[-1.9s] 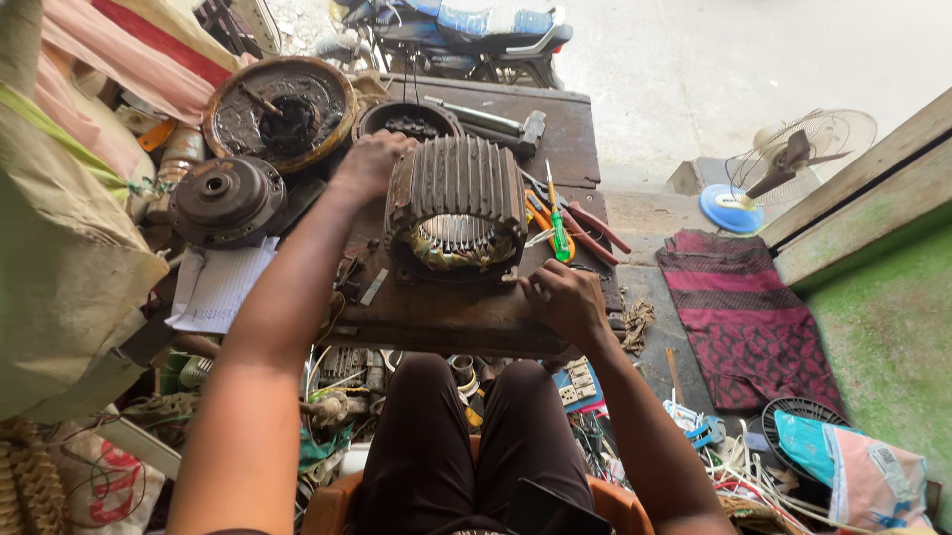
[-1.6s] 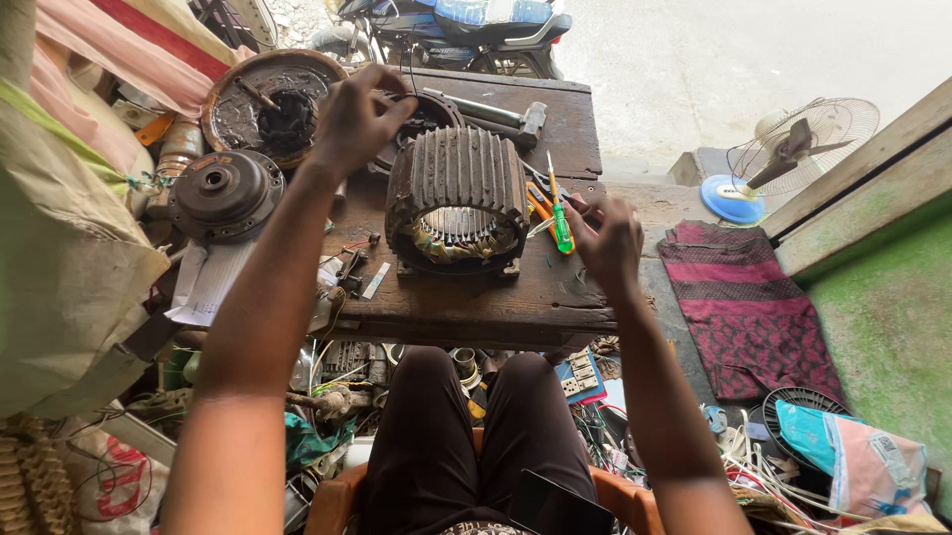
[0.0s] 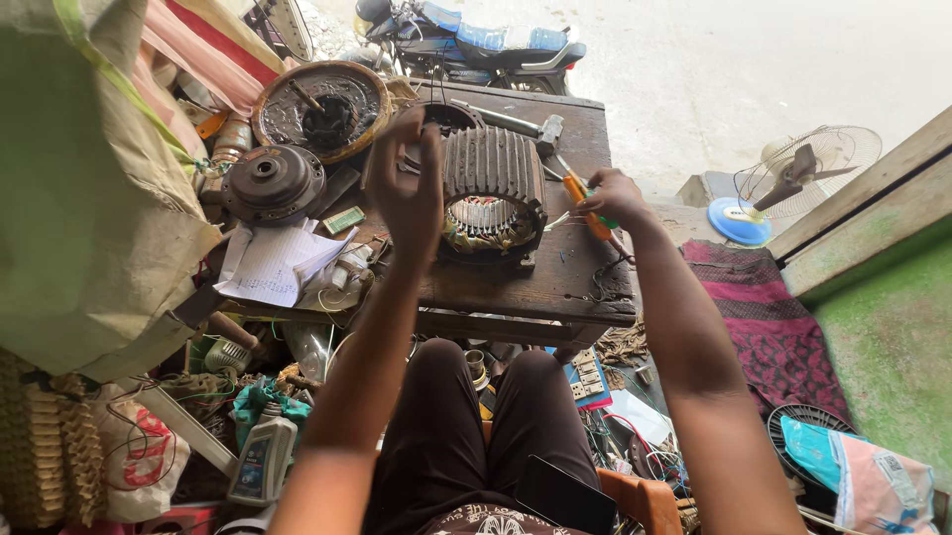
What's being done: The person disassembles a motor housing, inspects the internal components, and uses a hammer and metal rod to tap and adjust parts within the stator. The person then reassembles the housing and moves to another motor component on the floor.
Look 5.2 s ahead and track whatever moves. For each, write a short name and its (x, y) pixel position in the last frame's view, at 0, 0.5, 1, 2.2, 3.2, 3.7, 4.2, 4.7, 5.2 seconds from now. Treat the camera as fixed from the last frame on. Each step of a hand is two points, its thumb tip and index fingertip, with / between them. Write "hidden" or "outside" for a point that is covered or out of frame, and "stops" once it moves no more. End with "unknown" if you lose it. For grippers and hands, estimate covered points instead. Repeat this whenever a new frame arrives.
bunch of hand tools (green screwdriver, orange scissors, red pliers): (593, 210) (579, 108) (332, 164) (229, 181) stops
small yellow tool: hidden hidden hidden hidden (404, 172) (338, 168) (275, 165) (215, 162) (215, 162)
left hand: (433, 138)/(427, 125) (437, 144)/(406, 77) (294, 113)/(326, 117) (276, 139)/(214, 113) (378, 177)/(371, 165) (204, 150)/(208, 144) (213, 157)/(224, 149) (434, 227)/(397, 181) (453, 218)/(416, 179)
right hand: (571, 208)/(586, 185) (562, 107)/(568, 35) (321, 176)/(327, 126) (535, 211)/(540, 199) (464, 211)/(470, 183) (560, 281)/(562, 282) (446, 295)/(465, 293) (445, 277)/(463, 279) (449, 280)/(459, 277)

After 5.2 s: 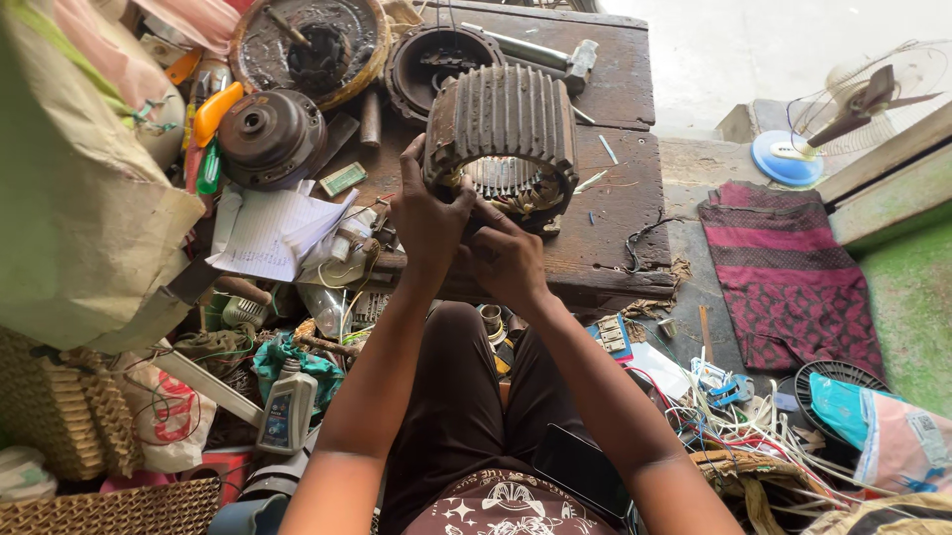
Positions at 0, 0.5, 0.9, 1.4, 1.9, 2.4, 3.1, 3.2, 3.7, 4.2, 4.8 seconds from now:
left hand: (468, 179)/(423, 133) (464, 178)/(420, 135) (484, 184)/(413, 137) (475, 181)/(422, 137) (485, 175)/(413, 133) (474, 168)/(424, 143) (497, 182)/(418, 127) (493, 181)/(423, 127) (474, 172)/(423, 125) (484, 184)/(422, 131) (487, 195)/(422, 138)
right hand: (464, 249)/(475, 246) (469, 250)/(469, 238) (469, 249)/(482, 251) (464, 262)/(479, 264) (464, 268)/(485, 272) (465, 266)/(481, 267) (468, 265)/(485, 268) (467, 265)/(484, 267) (468, 266)/(482, 267) (477, 276)/(493, 280) (503, 275)/(509, 280)

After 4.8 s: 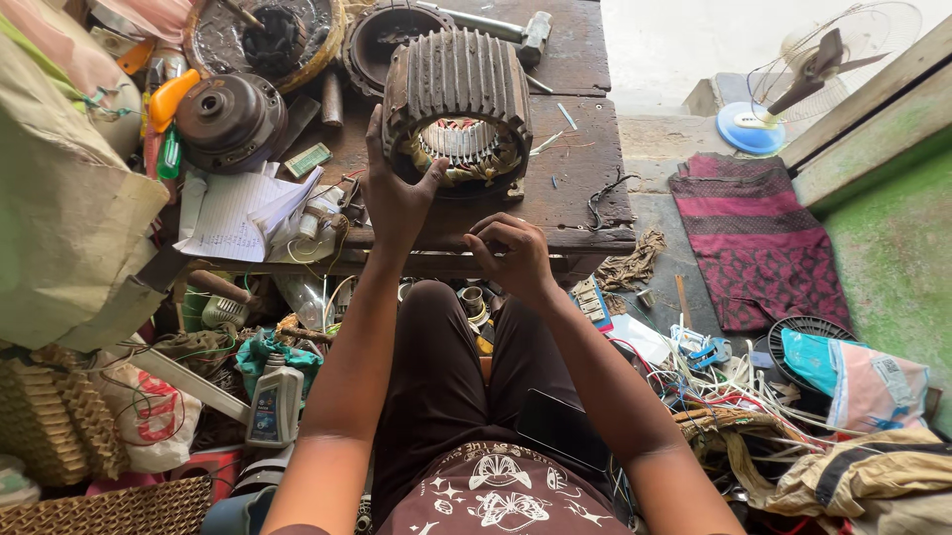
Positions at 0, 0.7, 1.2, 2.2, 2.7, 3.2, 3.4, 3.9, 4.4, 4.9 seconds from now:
wooden stick: (332, 100) (332, 100) (332, 100) (332, 100) (332, 100) (334, 93) (335, 91) (304, 86) (299, 72) (363, 168)
left hand: (448, 161)/(379, 106) (426, 164)/(378, 105) (424, 153)/(378, 106) (443, 148)/(374, 111) (360, 128)/(331, 105) (336, 89)/(324, 75) (360, 102)/(319, 96) (308, 73)/(307, 90) (237, 42)/(257, 25) (375, 159)/(386, 129)

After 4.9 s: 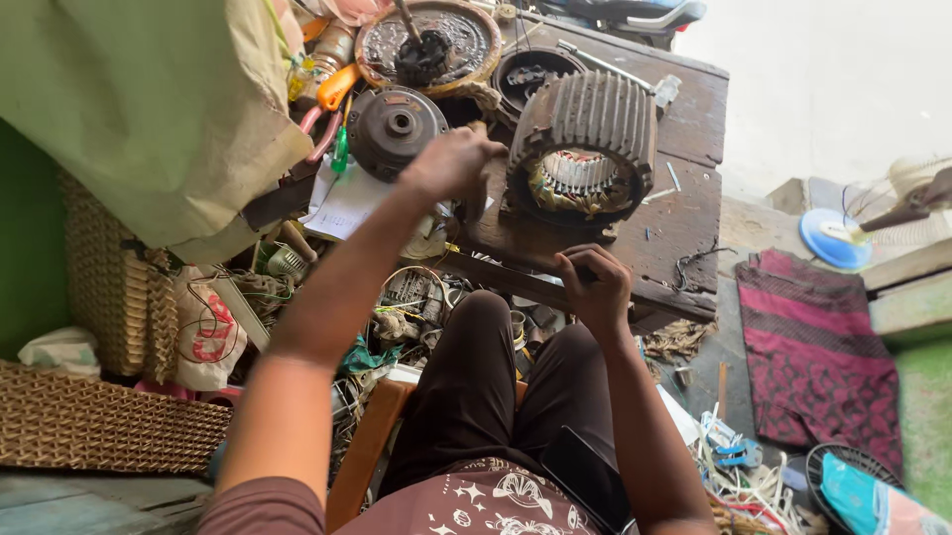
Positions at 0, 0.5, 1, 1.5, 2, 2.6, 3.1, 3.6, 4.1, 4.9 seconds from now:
wooden stick: (476, 175) (470, 134) (531, 233) (591, 270) (609, 277) (581, 267) (574, 271) (578, 293) (564, 289) (570, 332)
shiny metal rod: hidden hidden hidden hidden hidden hidden hidden hidden (425, 72) (588, 261)
round dark metal motor end cover: (397, 132) (397, 132) (397, 132) (397, 132) (397, 132) (473, 135) (467, 139) stops
left hand: (488, 170)/(506, 147) (485, 154)/(469, 92) (532, 288)/(522, 268) (585, 318)/(573, 294) (409, 201)/(389, 185) (457, 169)/(433, 154) (399, 138)/(382, 124) (378, 99)/(369, 93) (425, 81)/(413, 68) (502, 177)/(506, 136)
right hand: (560, 256)/(563, 262) (561, 255)/(566, 262) (552, 265)/(550, 261) (571, 280)/(563, 265) (589, 283)/(590, 274) (559, 279)/(561, 269) (553, 285)/(557, 274) (555, 304)/(560, 296) (543, 306)/(538, 295) (557, 356)/(546, 328)

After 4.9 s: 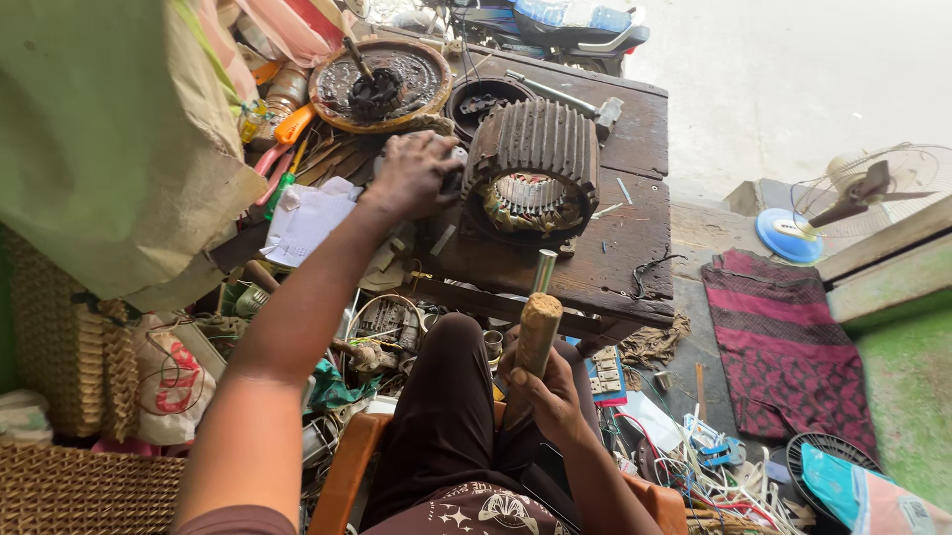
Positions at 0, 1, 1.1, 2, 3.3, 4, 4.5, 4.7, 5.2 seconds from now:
wooden stick: (531, 349) (523, 329) (525, 325) (495, 252) (488, 242) (505, 258) (516, 256) (513, 260) (519, 254)
shiny metal rod: (543, 278) (561, 288) (562, 287) (644, 269) (638, 288) (590, 230) (566, 212) (542, 232) (607, 217)
round dark metal motor end cover: (421, 171) (378, 158) stops
left hand: (459, 202)/(459, 163) (520, 353)/(523, 330) (516, 340)/(518, 324) (496, 282)/(486, 254) (491, 278)/(477, 245) (502, 286)/(500, 264) (513, 283)/(509, 258) stops
right hand: (520, 375)/(508, 348) (538, 325)/(517, 318) (545, 325)/(532, 310) (597, 298)/(621, 281) (596, 304)/(630, 298) (588, 257)/(603, 232) (582, 238)/(587, 212) (580, 262)/(545, 225) (625, 242)/(632, 214)

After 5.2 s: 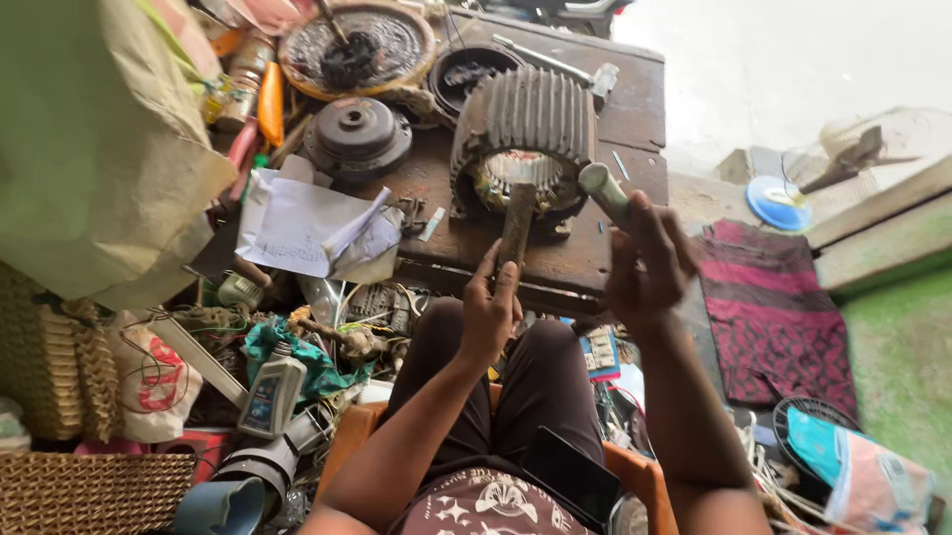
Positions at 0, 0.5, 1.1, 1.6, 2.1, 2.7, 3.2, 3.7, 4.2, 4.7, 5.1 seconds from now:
wooden stick: (515, 238) (493, 228) (512, 260) (520, 292) (525, 251) (520, 254) (517, 256) (514, 253) (485, 239) (481, 240) (477, 224)
shiny metal rod: (613, 201) (574, 217) (548, 267) (562, 302) (575, 291) (561, 213) (540, 213) (528, 225) (517, 217) (511, 222) (632, 262)
left hand: (513, 266)/(507, 240) (500, 259)/(483, 229) (507, 296)/(493, 255) (546, 328)/(555, 293) (513, 276)/(543, 281) (506, 262)/(535, 277) (510, 260)/(528, 277) (505, 264)/(517, 277) (482, 266)/(477, 274) (487, 262)/(481, 275) (476, 253)/(456, 251)
right hand: (631, 226)/(641, 198) (589, 245)/(590, 215) (551, 284)/(566, 253) (557, 319)/(560, 287) (581, 324)/(588, 299) (586, 242)/(580, 215) (601, 222)/(594, 194) (554, 248)/(544, 222) (533, 253)/(539, 218) (538, 265)/(533, 231) (592, 280)/(614, 269)

